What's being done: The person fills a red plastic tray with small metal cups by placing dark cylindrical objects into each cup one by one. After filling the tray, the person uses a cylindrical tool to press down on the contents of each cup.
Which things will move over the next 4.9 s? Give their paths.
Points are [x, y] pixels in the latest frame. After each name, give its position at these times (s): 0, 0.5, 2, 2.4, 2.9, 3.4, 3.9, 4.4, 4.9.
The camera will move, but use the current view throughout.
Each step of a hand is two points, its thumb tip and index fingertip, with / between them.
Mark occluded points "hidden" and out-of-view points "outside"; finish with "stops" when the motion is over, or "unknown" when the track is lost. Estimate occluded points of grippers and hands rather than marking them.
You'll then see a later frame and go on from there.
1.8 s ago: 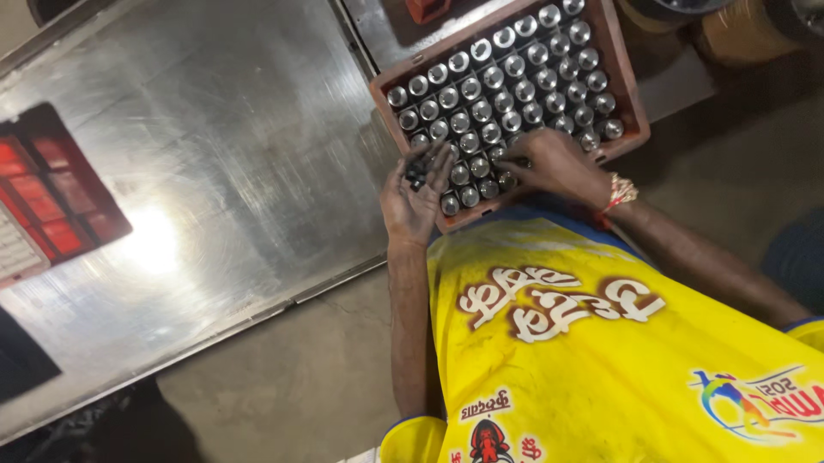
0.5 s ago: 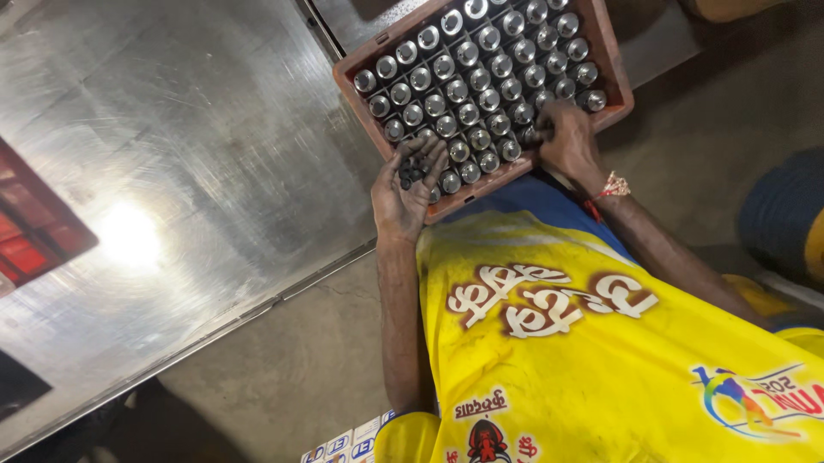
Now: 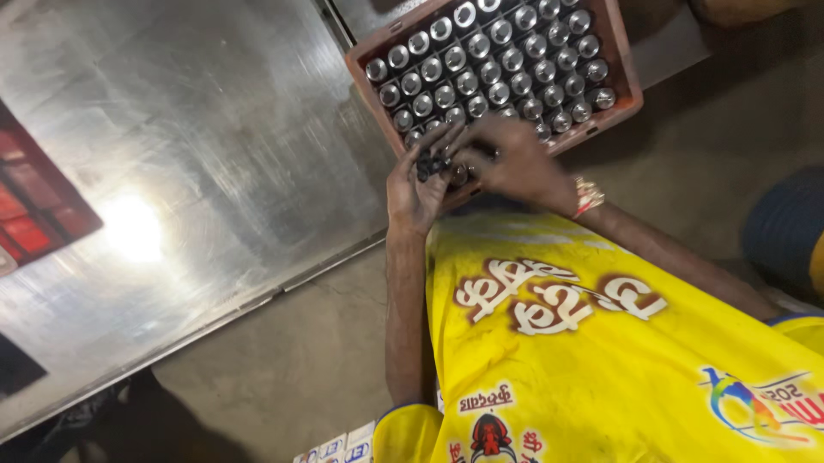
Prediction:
handful of small dark plugs: [430, 165] [430, 167] [440, 169] [448, 159] [443, 155] [452, 164] [457, 151] [448, 151] [425, 160]
left hand: [415, 147]/[441, 131] [420, 150]/[443, 137] [430, 143]/[452, 132] [439, 136]/[465, 125] [431, 133]/[458, 120] [440, 145]/[463, 133] [449, 136]/[474, 127] [441, 138]/[462, 129] [417, 146]/[438, 136]
right hand: [467, 156]/[473, 142] [493, 161]/[490, 143] [485, 158]/[466, 142] [588, 117]/[581, 105] [589, 114]/[585, 99] [483, 180]/[473, 158] [616, 113]/[609, 100] [599, 93]/[597, 72] [580, 122]/[614, 73]

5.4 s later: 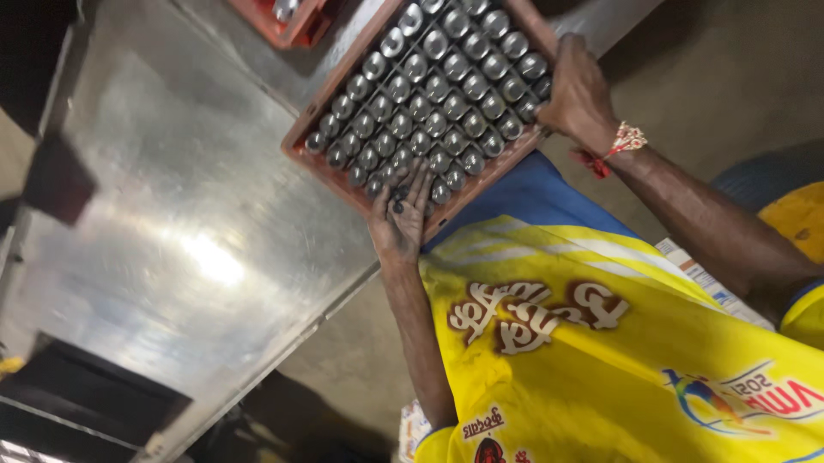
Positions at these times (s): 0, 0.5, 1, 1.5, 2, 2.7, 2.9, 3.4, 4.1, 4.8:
cream cylindrical pressing tool: hidden outside outside outside [409, 77] [342, 110] [344, 117] [374, 60] [393, 34] outside
left hand: [386, 186]/[404, 173] [506, 47]/[510, 17] [368, 195]/[337, 186] [374, 190]/[367, 187] [383, 183]/[368, 178] [389, 171]/[380, 174] [391, 171]/[381, 175] [388, 173]/[374, 174] [383, 173]/[375, 178] [377, 176]/[364, 175]
right hand: [537, 107]/[561, 51] outside/[473, 7] outside outside [407, 113]/[408, 57] [322, 129]/[319, 102] [332, 134]/[329, 108] [357, 76]/[358, 56] [375, 41]/[378, 29] outside

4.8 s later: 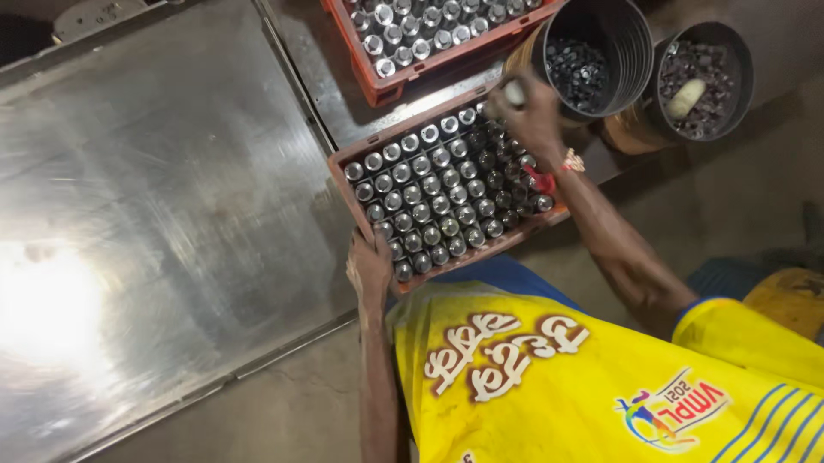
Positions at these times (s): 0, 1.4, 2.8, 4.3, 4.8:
cream cylindrical pressing tool: [507, 96] [514, 126] [396, 173] [484, 168] [542, 140]
left hand: [380, 227]/[362, 226] [379, 225]/[366, 230] [398, 231]/[374, 231] [411, 251]/[369, 230] [407, 256]/[369, 232]
right hand: [499, 91]/[511, 80] [515, 120]/[523, 110] [384, 177]/[388, 166] [471, 174]/[477, 162] [521, 143]/[530, 135]

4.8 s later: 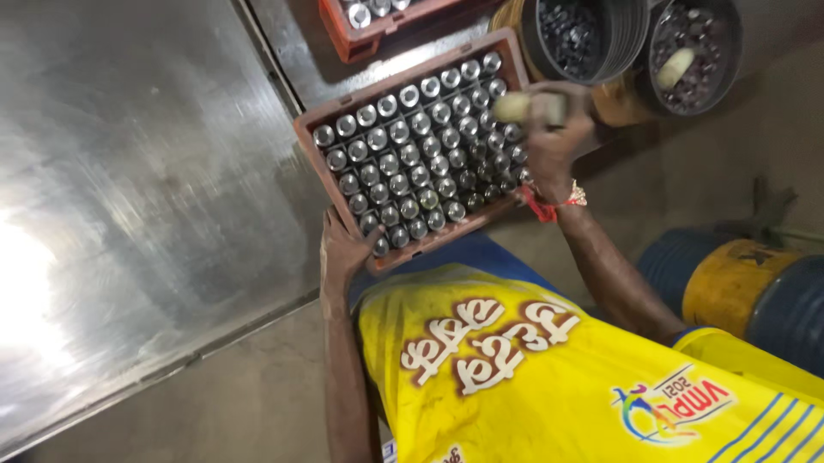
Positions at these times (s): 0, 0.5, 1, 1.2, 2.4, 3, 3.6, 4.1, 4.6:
cream cylindrical pressing tool: [528, 108] [558, 92] [562, 123] [540, 126] [440, 171] [400, 183] [415, 213] [461, 204] [495, 190]
left hand: [382, 229]/[342, 204] [379, 227]/[340, 202] [379, 227]/[341, 205] [381, 229]/[338, 203] [387, 227]/[347, 205] [394, 246]/[356, 205] [352, 210]/[351, 225] [359, 198]/[348, 211] [355, 200]/[345, 204]
right hand: [506, 110]/[516, 101] [540, 82]/[548, 79] [538, 118]/[550, 111] [530, 124]/[538, 116] [432, 172]/[438, 154] [380, 196]/[381, 183] [402, 224]/[397, 207] [445, 207]/[451, 190] [484, 188]/[497, 172]

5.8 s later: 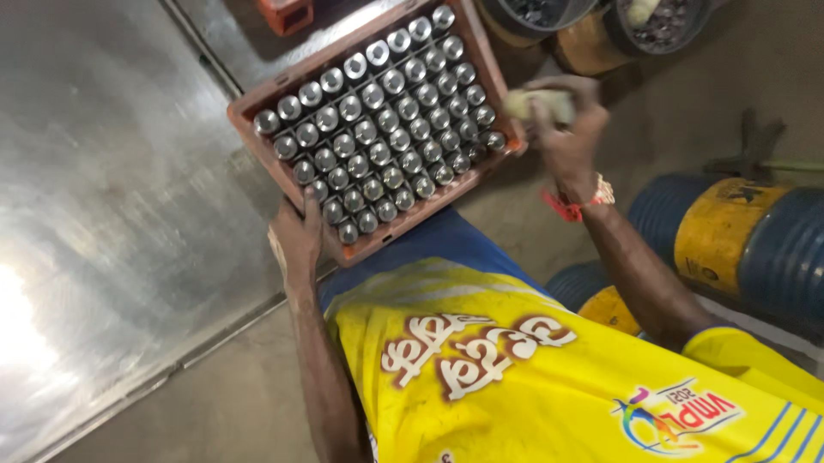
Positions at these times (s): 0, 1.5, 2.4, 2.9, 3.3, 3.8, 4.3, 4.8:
cream cylindrical pressing tool: [539, 105] [510, 142] [467, 167] [433, 197] [424, 206] [383, 227] [366, 237] [474, 167]
left hand: [311, 191]/[301, 197] [310, 192]/[300, 192] [312, 188]/[302, 190] [320, 186]/[306, 195] [324, 184]/[310, 193] [321, 184]/[313, 190] [293, 188]/[297, 173] [274, 198]/[277, 197]
right hand: [513, 107]/[523, 96] [512, 128]/[523, 113] [456, 175]/[461, 159] [425, 201]/[422, 179] [402, 223]/[400, 204] [374, 244]/[367, 224] [361, 238]/[359, 216] [462, 179]/[462, 158]

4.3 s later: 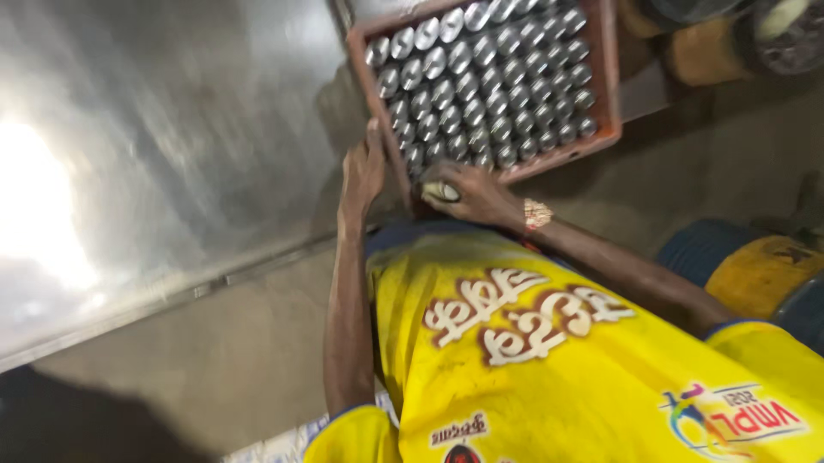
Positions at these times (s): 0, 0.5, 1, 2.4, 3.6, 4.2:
cream cylindrical pressing tool: [440, 192] [560, 148] outside outside stops
shiny metal cup: hidden hidden hidden hidden [446, 31] [492, 36]
left hand: [379, 128]/[380, 117] [354, 136]/[351, 138] [371, 79]/[353, 45] [388, 67]/[369, 42] [416, 61]/[405, 20] [410, 68]/[388, 50]
right hand: [439, 189]/[442, 167] [549, 156]/[555, 134] [693, 7]/outside [434, 64]/[425, 16] [445, 49]/[456, 11] [481, 44]/[492, 16]

